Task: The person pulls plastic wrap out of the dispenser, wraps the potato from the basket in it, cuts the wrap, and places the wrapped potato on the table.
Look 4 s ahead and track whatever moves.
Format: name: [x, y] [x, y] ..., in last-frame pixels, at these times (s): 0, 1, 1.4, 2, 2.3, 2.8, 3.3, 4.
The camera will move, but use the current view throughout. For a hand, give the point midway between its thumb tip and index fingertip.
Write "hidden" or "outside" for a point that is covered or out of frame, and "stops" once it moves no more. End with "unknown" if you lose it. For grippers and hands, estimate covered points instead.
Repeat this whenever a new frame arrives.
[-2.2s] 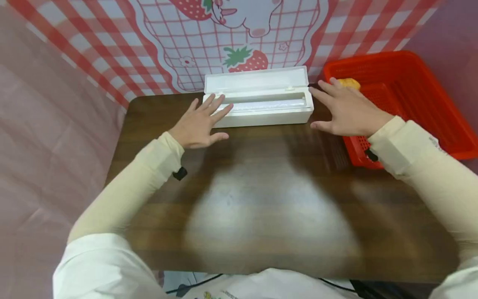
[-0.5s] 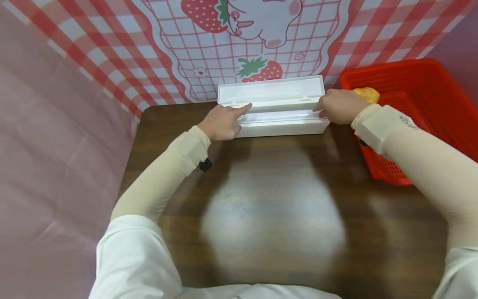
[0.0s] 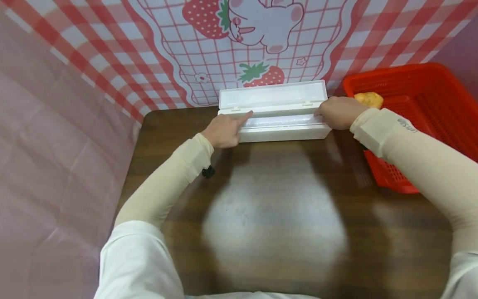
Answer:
clear plastic wrap: [281, 122] [278, 122] [275, 121] [276, 119] [276, 118] [275, 115] [275, 111] [275, 106]
left hand: [250, 123] [249, 123] [240, 121] [238, 117] [236, 115] [232, 109] [231, 103] [228, 95]
right hand: [322, 121] [322, 119] [324, 118] [325, 113] [325, 109] [325, 104] [328, 98] [329, 91]

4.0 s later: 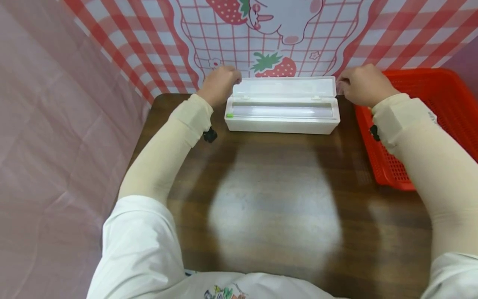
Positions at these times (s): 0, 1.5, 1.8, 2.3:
clear plastic wrap: [286, 98] [287, 88] [287, 86] [287, 81]
left hand: [241, 83] [238, 65] [237, 59] [237, 50]
right hand: [340, 87] [352, 67] [354, 61] [359, 51]

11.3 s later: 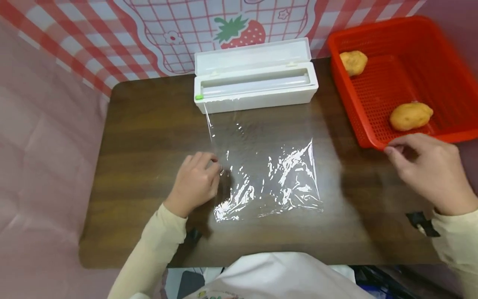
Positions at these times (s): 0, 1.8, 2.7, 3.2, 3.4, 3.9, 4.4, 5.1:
oval yellow potato: [411, 116] [420, 93] [310, 153] [274, 180] [268, 184] [262, 188] [265, 189] [267, 189]
left hand: [223, 170] [223, 170] [232, 167] [248, 166] [252, 170] [267, 188] stops
right hand: [392, 149] [417, 87] [309, 152] [274, 181] [269, 185] [263, 191] [287, 190] [289, 205]

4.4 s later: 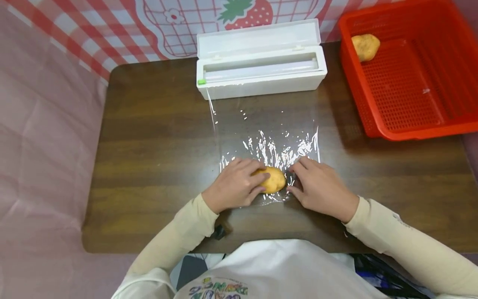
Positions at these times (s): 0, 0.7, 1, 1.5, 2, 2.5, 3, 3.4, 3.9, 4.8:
clear plastic wrap: [266, 143] [267, 143] [266, 141] [266, 139] [267, 138] [267, 136] [264, 131] [263, 129] [265, 123] [263, 119]
oval yellow potato: [270, 179] [271, 180] [271, 179] [272, 177] [272, 177] [270, 174] [267, 165] [266, 159] [269, 151] [259, 143]
left hand: [272, 182] [273, 182] [275, 181] [281, 187] [279, 181] [278, 175] [275, 162] [268, 145] [275, 154] [260, 141]
right hand: [291, 181] [293, 196] [291, 192] [292, 187] [295, 181] [279, 178] [277, 164] [276, 153] [276, 141] [266, 142]

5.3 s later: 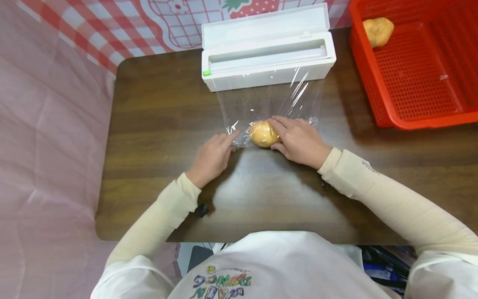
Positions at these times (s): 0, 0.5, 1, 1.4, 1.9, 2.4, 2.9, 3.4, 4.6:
clear plastic wrap: [269, 112] [271, 113] [271, 110] [269, 107] [270, 101] [271, 97] [276, 99] [268, 98] [275, 100]
oval yellow potato: [265, 134] [268, 133] [272, 130] [268, 125] [269, 115] [274, 110] [273, 106] [268, 105] hidden
left hand: [241, 141] [244, 135] [270, 129] [269, 126] [270, 114] [273, 109] [269, 105] [267, 102] [221, 80]
right hand: [273, 135] [277, 133] [276, 128] [274, 125] [275, 114] [277, 108] [299, 99] [273, 101] [221, 85]

